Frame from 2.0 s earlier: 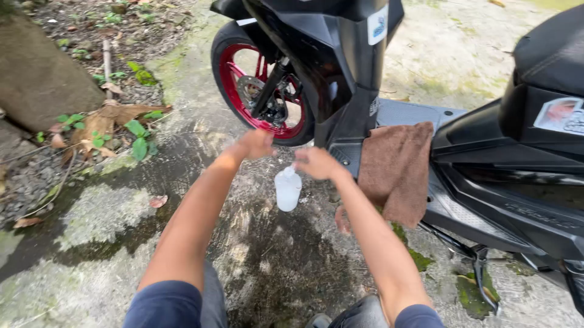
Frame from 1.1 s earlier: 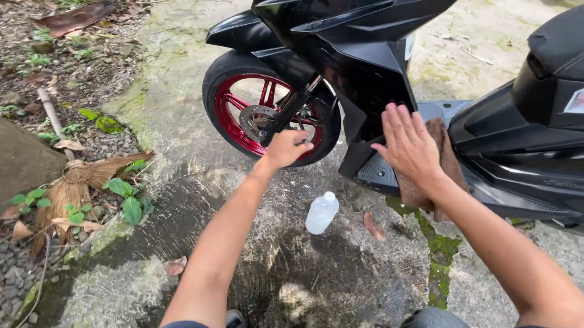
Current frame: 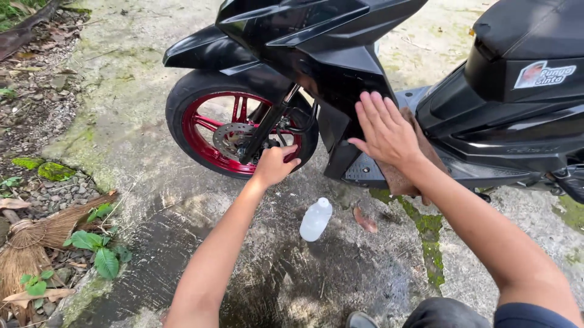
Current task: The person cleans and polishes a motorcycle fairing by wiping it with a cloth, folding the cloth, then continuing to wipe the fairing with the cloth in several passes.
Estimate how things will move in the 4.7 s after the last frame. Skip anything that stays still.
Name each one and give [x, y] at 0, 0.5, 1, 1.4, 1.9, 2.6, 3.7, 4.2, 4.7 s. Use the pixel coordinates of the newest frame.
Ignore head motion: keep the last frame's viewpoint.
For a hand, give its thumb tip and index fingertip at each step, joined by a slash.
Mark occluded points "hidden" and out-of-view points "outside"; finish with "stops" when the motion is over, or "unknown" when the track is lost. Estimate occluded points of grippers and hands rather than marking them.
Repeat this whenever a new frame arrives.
left hand: [298, 161]/[297, 146] [309, 107]/[300, 83] [284, 103]/[284, 79] [259, 107]/[258, 79] [236, 106]/[236, 79] [227, 66]/[229, 35] [228, 64]/[234, 38] [232, 66]/[237, 38] [237, 74]/[237, 42]
right hand: [348, 138]/[357, 100] [331, 133]/[332, 93] [316, 120]/[310, 81] [277, 109]/[261, 60] [289, 116]/[271, 68] [289, 74]/[308, 18] [290, 67]/[289, 48] [265, 86]/[257, 49] [338, 125]/[351, 87]

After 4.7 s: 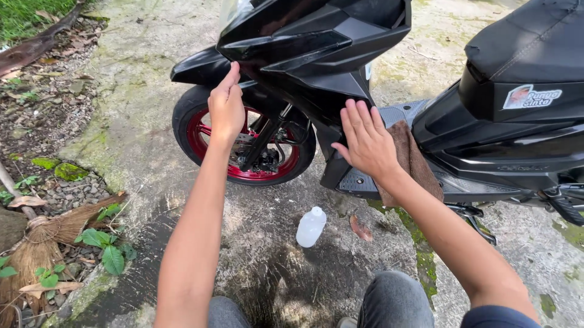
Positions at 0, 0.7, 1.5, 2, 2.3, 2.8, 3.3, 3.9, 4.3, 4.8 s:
left hand: [236, 92]/[237, 63] [261, 117]/[263, 85] stops
right hand: [330, 141]/[342, 107] [340, 159]/[354, 129] [335, 166]/[345, 136] [328, 165]/[334, 137] [332, 145]/[347, 115] [302, 154]/[309, 124] [307, 159]/[313, 132] [322, 184]/[330, 156] [323, 206]/[325, 174] [326, 201]/[329, 170]

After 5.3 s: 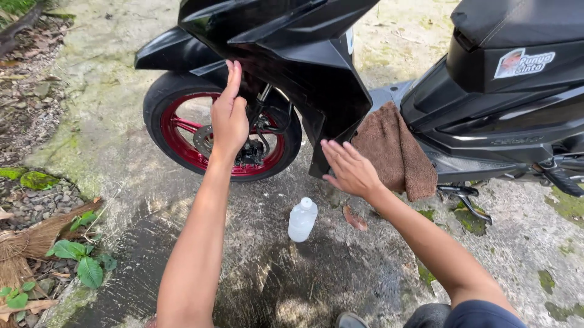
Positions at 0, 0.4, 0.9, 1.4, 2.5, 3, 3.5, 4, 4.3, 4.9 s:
brown microfiber cloth: [398, 151] [398, 151] [398, 151] [398, 151] [395, 151] [389, 165] [386, 189] [360, 206] [333, 216] [249, 187]
left hand: [239, 106]/[240, 65] [238, 104]/[238, 62] [241, 106]/[242, 64] [232, 101]/[237, 68] [380, 124]/[384, 111] [363, 140]/[360, 147] [351, 174]/[350, 180] [337, 190]/[361, 152] [322, 184]/[331, 151] [244, 148]/[249, 140]
right hand: [324, 177]/[324, 145] [317, 154]/[325, 121] [291, 114]/[315, 73] [294, 129]/[306, 90] [396, 149]/[388, 136] [398, 160]/[393, 157] [395, 175]/[395, 167] [370, 173]/[364, 173] [341, 173]/[335, 160] [283, 185]/[280, 180]

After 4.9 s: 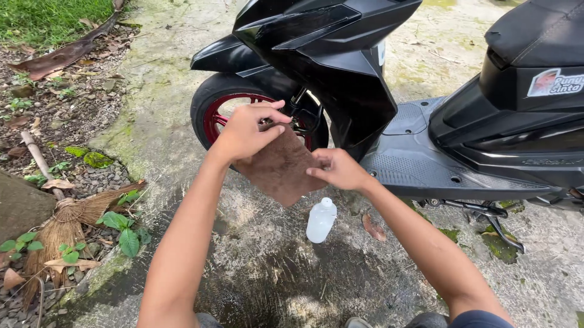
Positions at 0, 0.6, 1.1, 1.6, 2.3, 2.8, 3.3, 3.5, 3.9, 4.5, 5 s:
brown microfiber cloth: [281, 166] [350, 165] [377, 142] [353, 154] [352, 165] [365, 164] [369, 137] [360, 153] [361, 120] [344, 126] [335, 122]
left hand: [281, 131]/[286, 125] [322, 151]/[327, 144] [329, 164]/[327, 158] [308, 179]/[307, 171] [331, 170]/[329, 165] [335, 162]/[340, 149] [334, 150]/[346, 134] [328, 160]/[340, 143] [320, 147]/[328, 128] [304, 146]/[308, 120] [304, 143]/[307, 118]
right hand: [309, 173]/[308, 167] [378, 151]/[380, 154] [343, 157]/[352, 134] [341, 171]/[328, 152] [347, 182]/[338, 171] [350, 172]/[338, 157] [358, 148]/[348, 132] [352, 158]/[340, 146] [348, 131]/[337, 116] [333, 133]/[320, 111] [314, 125]/[306, 100]

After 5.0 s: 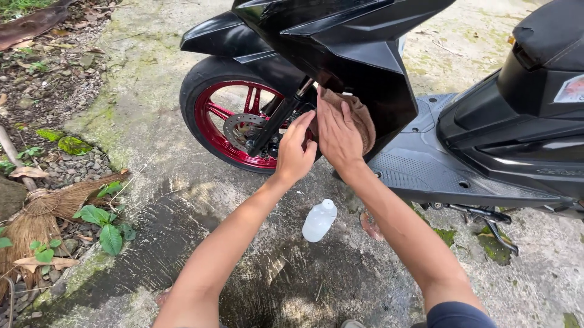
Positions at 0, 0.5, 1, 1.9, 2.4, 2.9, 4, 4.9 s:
brown microfiber cloth: [349, 120] [354, 127] [388, 113] [393, 80] [381, 94] [378, 89] [361, 95] [316, 62]
left hand: [310, 141]/[315, 114] [312, 143]/[318, 116] [314, 146]/[321, 119] [265, 40]/[259, 1] outside outside outside outside
right hand: [324, 121]/[315, 94] [337, 131]/[325, 103] [377, 124]/[375, 97] [372, 98]/[364, 64] [370, 105]/[360, 81] [373, 98]/[377, 71] [354, 96]/[343, 78] [304, 64]/[307, 48]

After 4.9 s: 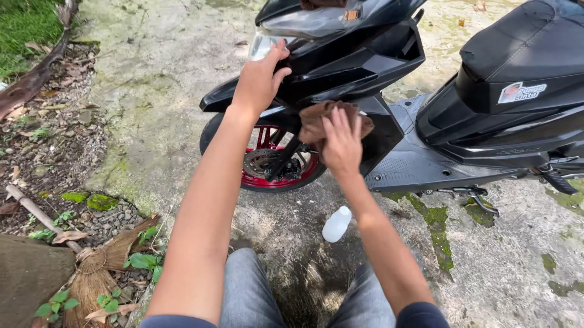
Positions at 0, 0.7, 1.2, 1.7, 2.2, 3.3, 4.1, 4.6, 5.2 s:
brown microfiber cloth: [333, 123] [390, 88] [347, 100] [316, 112] [300, 98] [292, 104] [271, 99] [369, 91] [329, 104]
left hand: [286, 72]/[285, 49] [285, 73]/[284, 44] [286, 71]/[285, 56] [286, 71]/[286, 57] [249, 86]/[254, 71] [250, 110]/[250, 89] stops
right hand: [324, 125]/[326, 115] [383, 96]/[382, 70] [334, 112]/[329, 96] [309, 129]/[297, 112] [290, 111]/[276, 90] [286, 115]/[268, 103] [257, 103]/[246, 92] [365, 99]/[357, 76] [321, 115]/[311, 107]

